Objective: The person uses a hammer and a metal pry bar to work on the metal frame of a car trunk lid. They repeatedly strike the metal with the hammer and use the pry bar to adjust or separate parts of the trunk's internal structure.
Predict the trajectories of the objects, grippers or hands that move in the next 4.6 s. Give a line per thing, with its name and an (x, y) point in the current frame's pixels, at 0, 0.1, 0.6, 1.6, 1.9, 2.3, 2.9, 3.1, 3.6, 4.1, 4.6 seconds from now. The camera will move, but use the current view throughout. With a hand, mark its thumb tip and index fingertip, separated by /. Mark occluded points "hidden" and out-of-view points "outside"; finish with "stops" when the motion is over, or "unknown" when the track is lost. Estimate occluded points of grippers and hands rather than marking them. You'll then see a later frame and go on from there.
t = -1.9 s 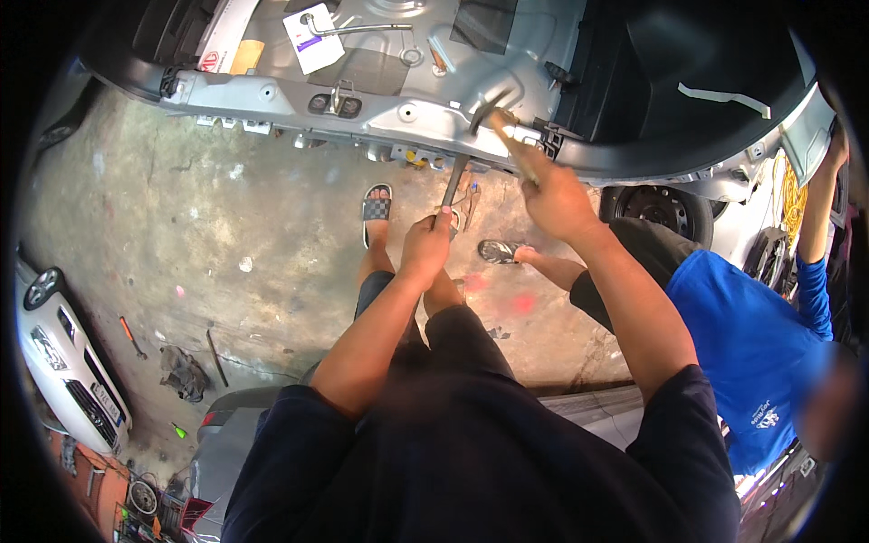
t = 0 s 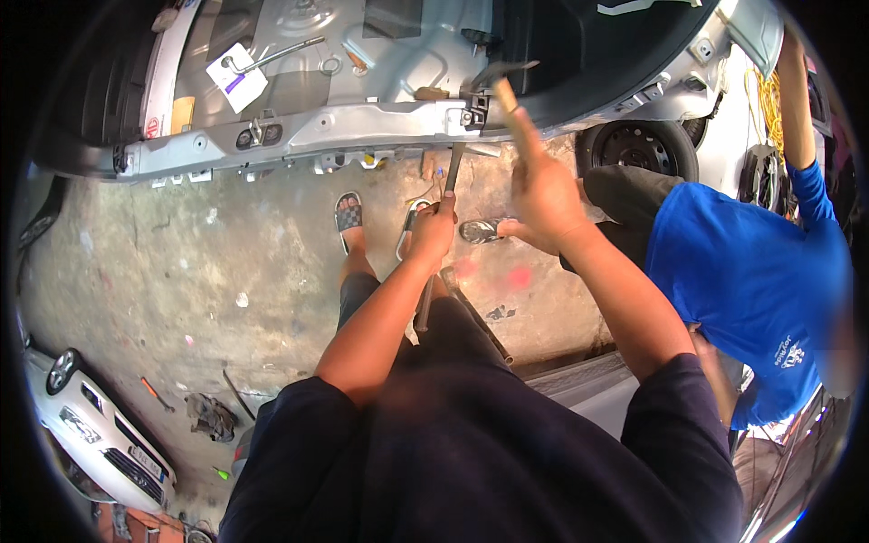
wooden-handled pick hammer: (513, 111) (504, 141) (501, 143) (499, 153) (539, 245) (469, 344) (470, 359) (443, 379) (416, 399) (422, 392) (423, 394)
metal pry bar: (437, 238) (441, 236) (443, 223) (410, 235) (312, 303) (257, 360) (242, 378) (233, 381) (216, 387) (210, 387) (223, 358)
left hand: (447, 196)/(449, 222) (448, 196)/(452, 224) (456, 189)/(456, 216) (420, 221)/(416, 248) (324, 301)/(318, 314) (263, 363)/(262, 370) (250, 379)/(249, 384) (241, 382)/(240, 385) (224, 386)/(223, 393) (219, 386)/(217, 391) (234, 363)/(231, 357)
right hand: (523, 173)/(515, 120) (523, 180)/(513, 132) (520, 186)/(511, 133) (509, 194)/(512, 156) (519, 276)/(521, 265) (467, 361)/(468, 356) (464, 378)/(467, 374) (438, 390)/(440, 391) (416, 407)/(418, 416) (420, 402)/(423, 410) (419, 403)/(420, 405)

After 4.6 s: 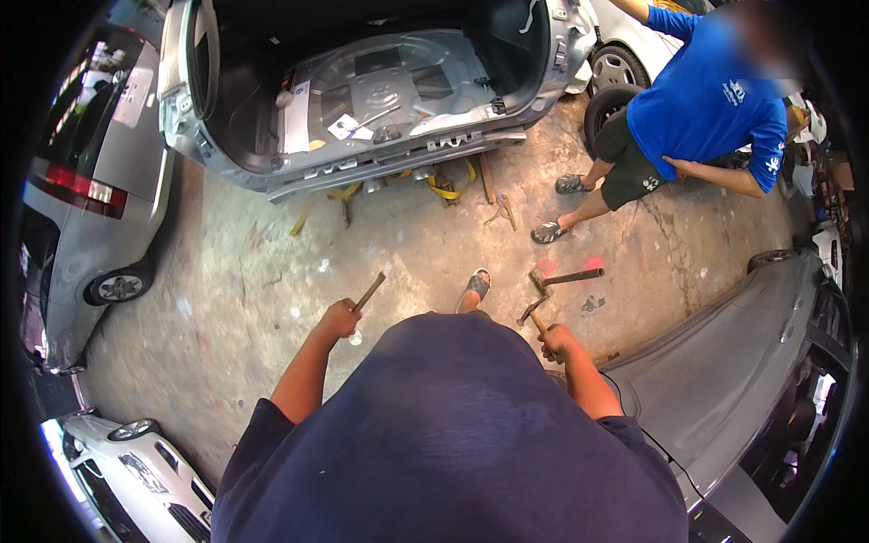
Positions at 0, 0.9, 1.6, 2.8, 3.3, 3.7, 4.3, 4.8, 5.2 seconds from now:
wooden-handled pick hammer: (540, 326) (498, 283) (429, 199) (414, 185) (423, 194) (422, 192) (441, 213) (443, 217) (443, 207)
metal pry bar: (352, 312) (348, 174) (403, 111) (402, 102) (402, 100) (406, 99) (411, 102) stops
left hand: (362, 314)/(358, 314) (360, 178)/(357, 174) (407, 119)/(402, 116) (410, 116)/(405, 114) (409, 115)/(405, 113) (413, 115)/(409, 115) (420, 117)/(414, 116) stops
right hand: (540, 337)/(542, 342) (499, 293)/(494, 291) (427, 209)/(426, 204) (411, 200)/(411, 198) (418, 205)/(417, 200) (418, 198)/(419, 192) (433, 214)/(433, 211) (433, 210)/(433, 212) (435, 203)/(436, 202)

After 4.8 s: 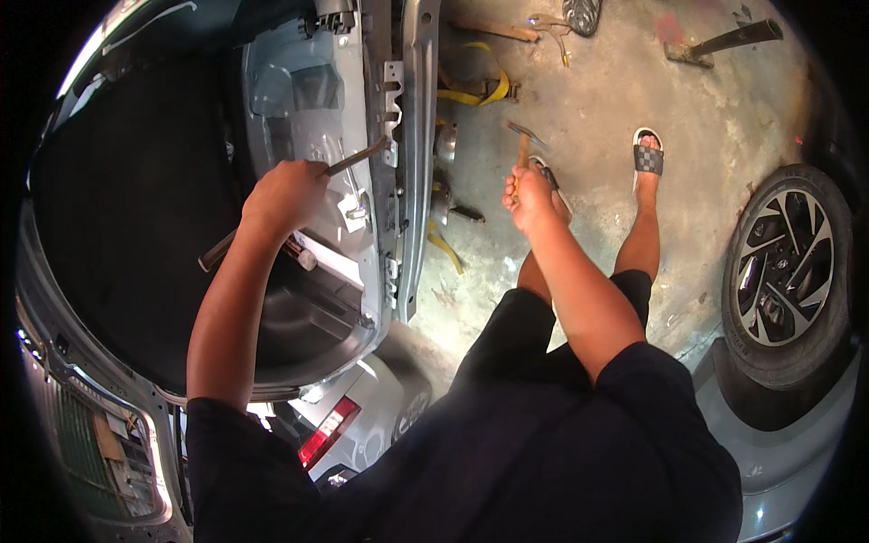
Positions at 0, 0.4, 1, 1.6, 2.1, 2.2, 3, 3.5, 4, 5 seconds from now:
wooden-handled pick hammer: (523, 157) (506, 153) (514, 145) (538, 156) (527, 178) (542, 185) (462, 164) (502, 177) (448, 167) (454, 147)
metal pry bar: (292, 193) (294, 195) (297, 182) (242, 177) (279, 131) (281, 131) (282, 122) (281, 124) (278, 130) (280, 147)
left hand: (321, 178)/(320, 177) (323, 182)/(322, 179) (325, 168)/(321, 167) (221, 152)/(247, 154) (253, 112)/(278, 115) (255, 111)/(280, 114) (258, 99)/(280, 105) (261, 100)/(284, 108) (254, 108)/(277, 113) (264, 123)/(292, 126)
right hand: (505, 170)/(507, 168) (494, 167)/(494, 157) (491, 162)/(493, 154) (533, 169)/(528, 157) (511, 186)/(513, 183) (507, 181)/(509, 182) (455, 183)/(461, 190) (475, 175)/(475, 183) (456, 182)/(459, 186) (474, 166)/(473, 171)

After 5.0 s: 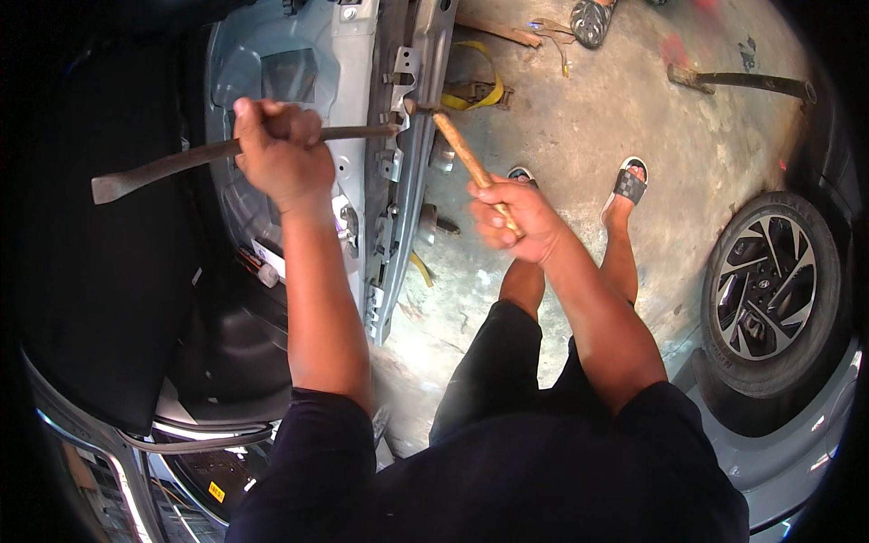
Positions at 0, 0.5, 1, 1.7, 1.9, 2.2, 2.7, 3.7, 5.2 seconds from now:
wooden-handled pick hammer: (470, 160) (502, 150) (640, 130) (509, 110) (551, 100) (490, 113) (487, 113) (532, 111) (588, 73)
metal pry bar: (255, 143) (257, 140) (495, 264) (490, 239) (392, 247) (321, 243) (300, 233) (311, 239) (301, 274)
left hand: (238, 107)/(275, 114) (234, 111)/(270, 117) (513, 271)/(504, 220) (520, 220)/(503, 211) (412, 237)/(395, 226) (351, 203)/(338, 205) (337, 192)/(327, 188) (352, 186)/(339, 187) (284, 268)/(265, 238)
right hand: (492, 186)/(489, 190) (491, 181)/(493, 186) (642, 180)/(639, 169) (554, 123)/(541, 138) (559, 108)/(554, 116) (522, 118)/(520, 130) (512, 118)/(511, 130) (532, 117)/(537, 127) (588, 106)/(565, 82)

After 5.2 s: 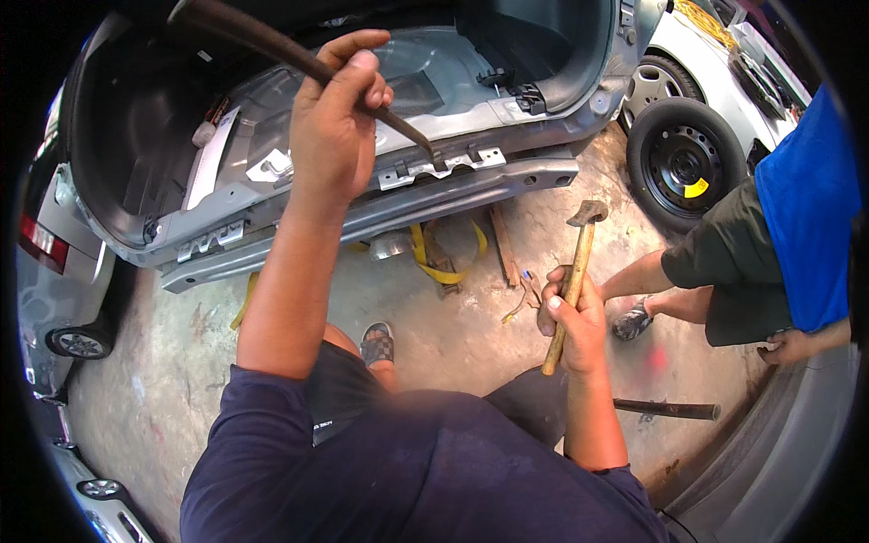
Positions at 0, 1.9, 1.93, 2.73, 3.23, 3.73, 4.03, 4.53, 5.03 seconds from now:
wooden-handled pick hammer: (576, 278) outside outside (476, 83) (477, 90) (513, 13) (519, 53) (510, 133) (515, 70)
metal pry bar: (333, 77) (555, 235) (556, 234) (544, 218) (540, 228) (542, 248) (527, 263) (517, 262) (495, 284)
left hand: (353, 54)/(382, 38) (569, 254)/(565, 241) (570, 260)/(567, 248) (561, 236)/(557, 223) (548, 249)/(542, 235) (547, 260)/(538, 247) (548, 289)/(544, 280) (544, 276)/(527, 269) (514, 310)/(506, 304)
right hand: (552, 298)/(553, 273) outside outside (509, 88)/(479, 65) (503, 85)/(473, 69) (528, 66)/(508, 43) (546, 81)/(530, 48) (554, 132)/(534, 99) (543, 102)/(524, 66)

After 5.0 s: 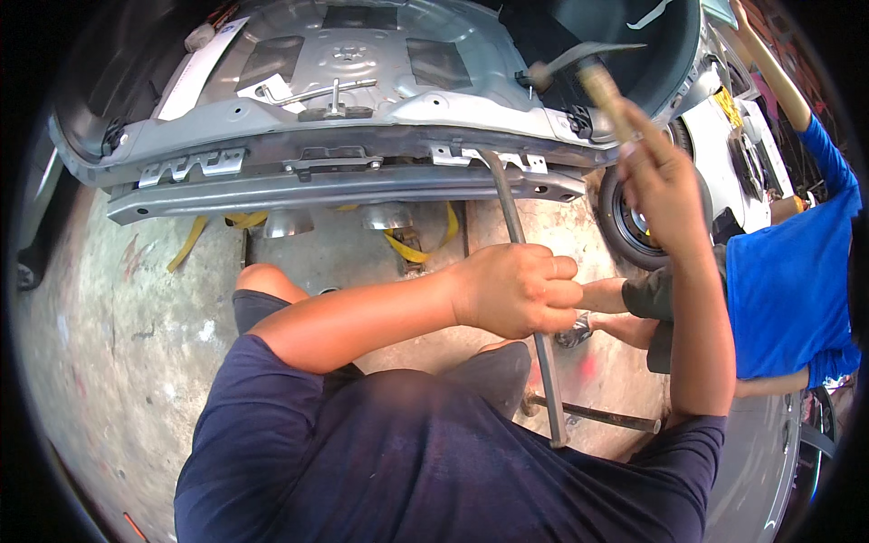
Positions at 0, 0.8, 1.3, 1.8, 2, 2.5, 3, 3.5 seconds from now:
wooden-handled pick hammer: (611, 106) (546, 114) (585, 75) (573, 100) (602, 113) (570, 125) (582, 129) (612, 193)
metal pry bar: (531, 292) (543, 276) (535, 277) (496, 296) (490, 297) (498, 298) (492, 291) (517, 379)
left hand: (543, 320)/(540, 314) (567, 294)/(552, 270) (553, 289)/(543, 276) (514, 317)/(510, 308) (505, 319)/(503, 312) (515, 314)/(517, 307) (507, 307)/(510, 300) (514, 381)/(525, 363)
right hand: (625, 147)/(617, 105) (578, 123)/(552, 82) (598, 115)/(586, 74) (588, 155)/(581, 116) (600, 157)/(601, 121) (582, 161)/(583, 116) (567, 187)/(559, 144) (606, 227)/(615, 191)

